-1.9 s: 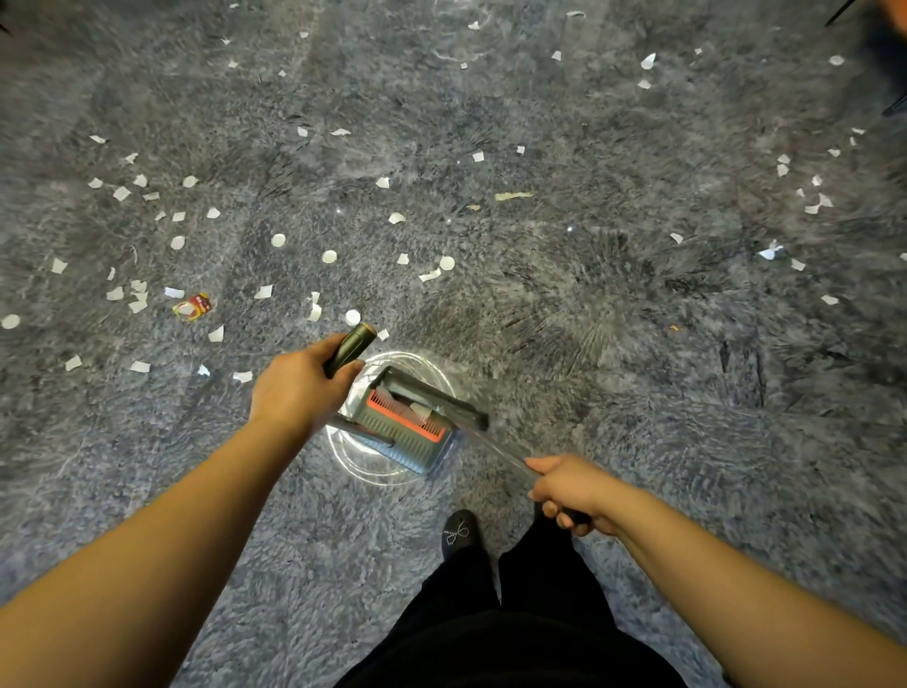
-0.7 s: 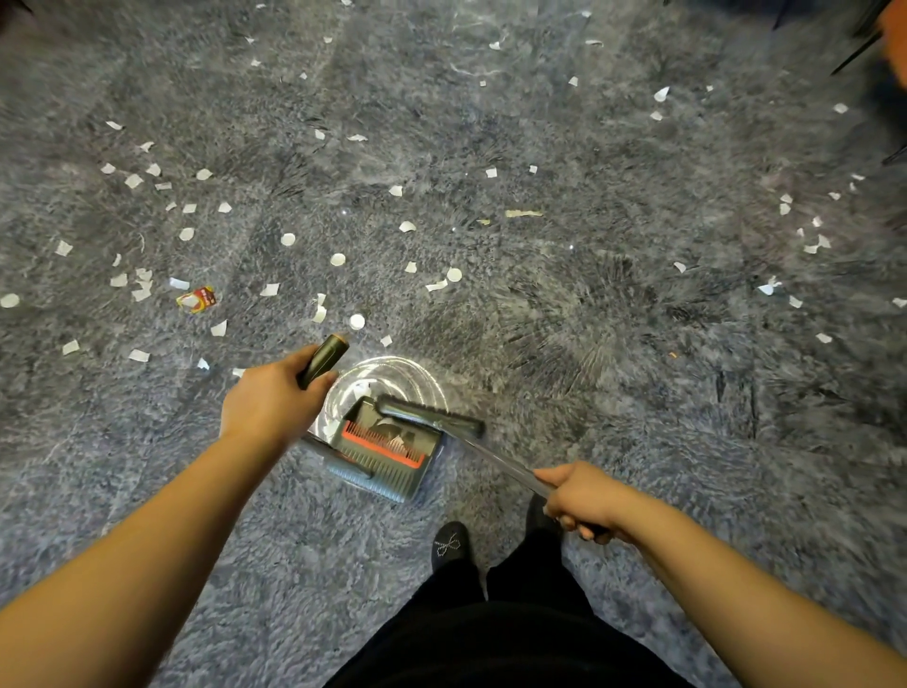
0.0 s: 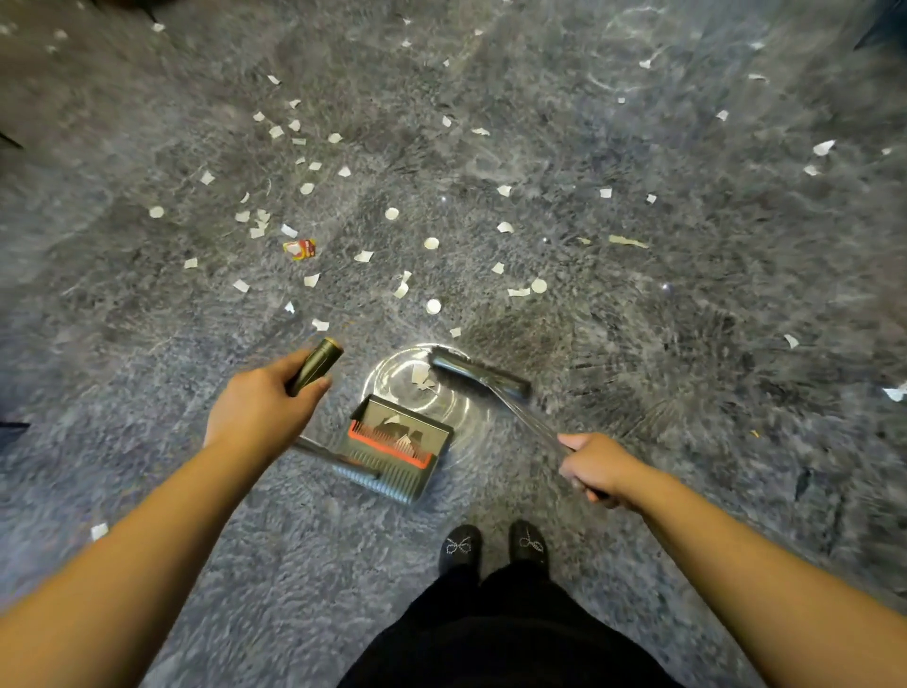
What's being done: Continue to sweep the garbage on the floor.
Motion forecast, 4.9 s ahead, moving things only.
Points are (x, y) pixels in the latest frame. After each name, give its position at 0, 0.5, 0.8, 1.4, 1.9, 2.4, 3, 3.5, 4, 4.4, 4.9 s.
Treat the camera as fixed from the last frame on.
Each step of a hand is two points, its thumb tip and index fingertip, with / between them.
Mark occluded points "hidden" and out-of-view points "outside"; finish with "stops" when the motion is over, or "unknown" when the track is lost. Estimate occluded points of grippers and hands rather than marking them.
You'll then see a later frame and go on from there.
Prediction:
long-handled dustpan with orange comb: (393, 450) (371, 454) (362, 460) (352, 479) (343, 483) (349, 436) (393, 315) (387, 272) (364, 283) (341, 294) (330, 293)
gray broom with metal handle: (503, 397) (467, 394) (444, 414) (437, 428) (431, 461) (440, 412) (498, 282) (453, 253) (427, 285) (444, 278) (417, 307)
left hand: (325, 374)/(318, 347) (297, 385)/(283, 365) (292, 372)/(280, 355) (288, 419)/(273, 399) (287, 419)/(272, 400) (279, 385)/(267, 363) (351, 259)/(344, 242) (357, 208)/(348, 195) (341, 225)/(334, 209) (311, 233)/(309, 215) (309, 224)/(307, 208)
right hand: (572, 473)/(559, 432) (532, 454)/(516, 422) (525, 479)/(505, 445) (515, 477)/(503, 441) (504, 502)/(489, 465) (521, 466)/(519, 433) (551, 316)/(553, 301) (503, 272)/(500, 262) (490, 307)/(488, 301) (491, 323)/(497, 305) (471, 345)/(469, 329)

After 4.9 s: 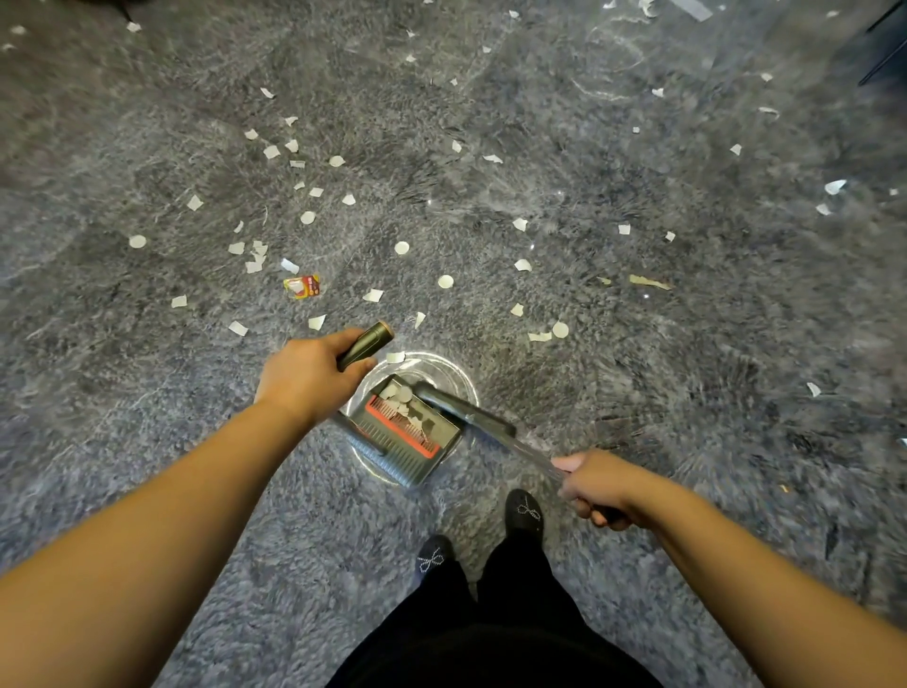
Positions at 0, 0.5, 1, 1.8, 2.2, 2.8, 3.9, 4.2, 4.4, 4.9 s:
long-handled dustpan with orange comb: (401, 433) (401, 440) (501, 355) (588, 273) (582, 277) (551, 275) (564, 225) (585, 187) (593, 168) (592, 156)
gray broom with metal handle: (492, 431) (492, 429) (595, 351) (666, 296) (643, 305) (622, 276) (645, 236) (667, 190) (655, 169) (635, 179)
left hand: (376, 352)/(368, 324) (363, 373)/(358, 342) (456, 307)/(449, 278) (578, 204)/(564, 185) (566, 212)/(552, 192) (531, 203)/(513, 185) (536, 161)/(523, 147) (572, 114)/(555, 103) (580, 95)/(564, 84) (585, 87)/(568, 78)
right hand: (569, 493)/(551, 455) (574, 482)/(559, 449) (664, 408)/(654, 384) (716, 343)/(691, 333) (708, 347)/(686, 337) (667, 317)/(647, 303) (699, 283)/(687, 272) (716, 220)/(702, 214) (712, 196)/(694, 192) (706, 193)/(680, 195)

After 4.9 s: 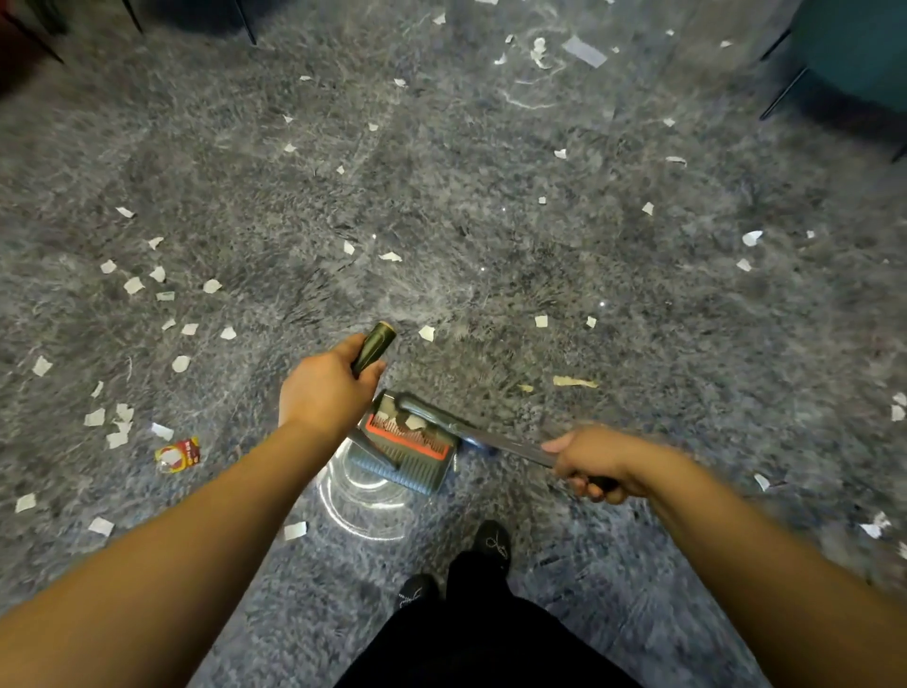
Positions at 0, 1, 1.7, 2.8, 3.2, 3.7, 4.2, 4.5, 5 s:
long-handled dustpan with orange comb: (405, 444) (564, 384) (574, 352) (498, 370) (502, 360) (567, 286) (600, 245) (599, 240) (580, 248)
gray broom with metal handle: (479, 436) (699, 403) (701, 386) (556, 417) (577, 407) (663, 320) (703, 271) (665, 272) (637, 280)
left hand: (379, 356)/(364, 331) (556, 318)/(551, 288) (561, 260)/(558, 237) (522, 290)/(524, 264) (501, 279)/(499, 253) (555, 213)/(546, 192) (596, 169)/(585, 151) (597, 167)/(587, 150) (585, 177)/(575, 158)
right hand: (562, 472)/(541, 444) (738, 481)/(740, 484) (721, 463)/(722, 462) (599, 493)/(593, 480) (617, 477)/(612, 470) (690, 382)/(696, 379) (721, 315)/(715, 320) (693, 317)/(684, 316) (700, 328)/(691, 321)

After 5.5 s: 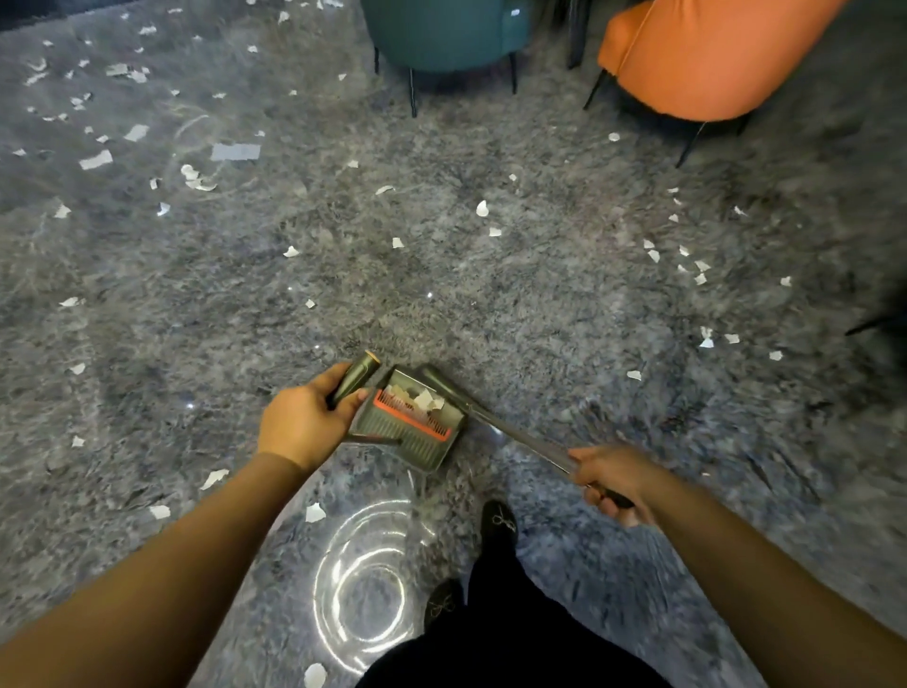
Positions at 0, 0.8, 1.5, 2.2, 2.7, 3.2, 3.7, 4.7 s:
long-handled dustpan with orange comb: (408, 420) (632, 365) (742, 327) (699, 230) (686, 219) (671, 237) (703, 218) (860, 162)
gray broom with metal handle: (489, 417) (783, 397) (863, 426) (777, 298) (753, 283) (719, 301) (768, 277) outside
left hand: (363, 384)/(346, 355) (598, 313)/(583, 288) (715, 265)/(707, 244) (684, 184)/(672, 174) (667, 177)/(665, 164) (654, 191)/(652, 174) (687, 177)/(686, 162) (845, 119)/(829, 109)
right hand: (575, 476)/(568, 452) (832, 491)/(807, 482) (857, 490)/(850, 488) (763, 342)/(774, 334) (767, 339)/(758, 339) (733, 361)/(717, 358) (780, 330)/(764, 327) outside

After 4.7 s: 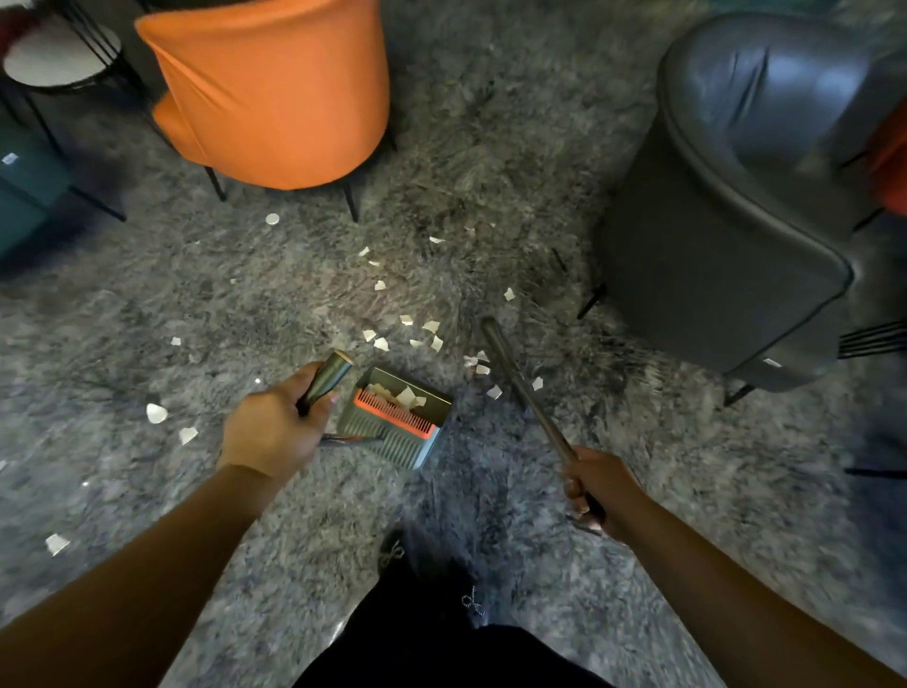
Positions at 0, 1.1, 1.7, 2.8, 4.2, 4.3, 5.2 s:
long-handled dustpan with orange comb: (394, 418) (329, 307) (336, 277) (382, 212) (411, 132) (404, 135) (358, 168)
gray broom with metal handle: (522, 386) (419, 310) (476, 231) (447, 201) (457, 137) (449, 137) (392, 123)
left hand: (330, 391)/(319, 354) (273, 286)/(268, 265) (276, 251)/(257, 234) (324, 186)/(292, 179) (354, 116)/(321, 116) (349, 121)/(316, 121) (317, 178)/(281, 181)
right hand: (567, 475)/(561, 460) (456, 368)/(446, 363) (503, 291)/(496, 287) (499, 222)/(490, 223) (500, 146)/(490, 160) (493, 147)/(485, 157) (425, 128)/(423, 122)

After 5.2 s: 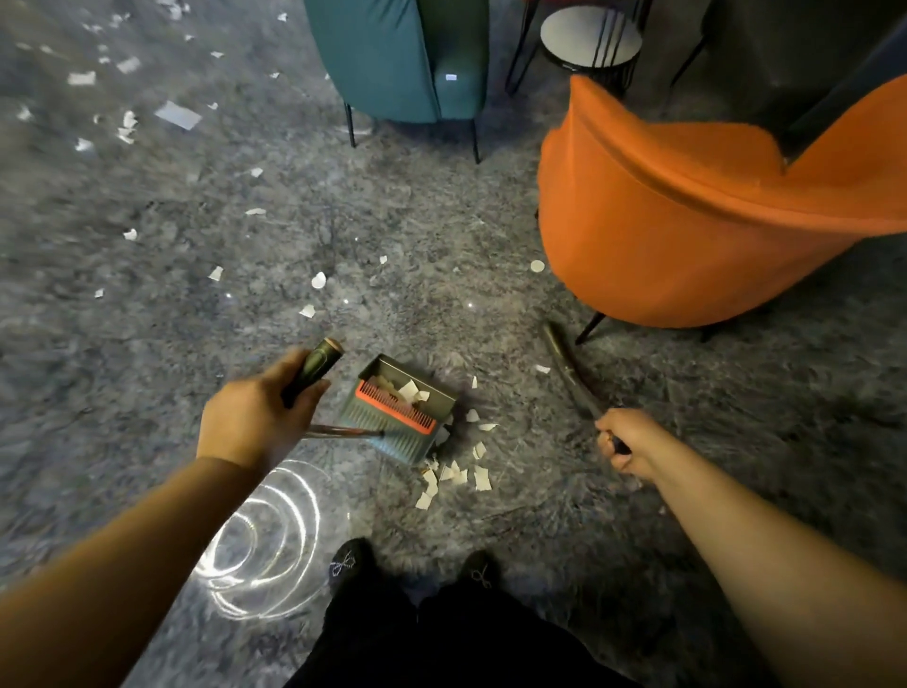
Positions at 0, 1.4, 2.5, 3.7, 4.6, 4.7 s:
long-handled dustpan with orange comb: (395, 410) (214, 594) (187, 624) (93, 654) (165, 523) (199, 483)
gray broom with metal handle: (578, 386) (391, 540) (292, 620) (189, 668) (314, 518) (341, 482)
left hand: (324, 382)/(306, 345) (163, 540)/(173, 486) (178, 549)/(197, 495) (120, 556)/(152, 503) (127, 449)/(139, 407) (156, 412)/(164, 372)
right hand: (603, 430)/(600, 429) (433, 652)/(432, 607) outside outside (326, 642)/(362, 593) (356, 594)/(386, 553)

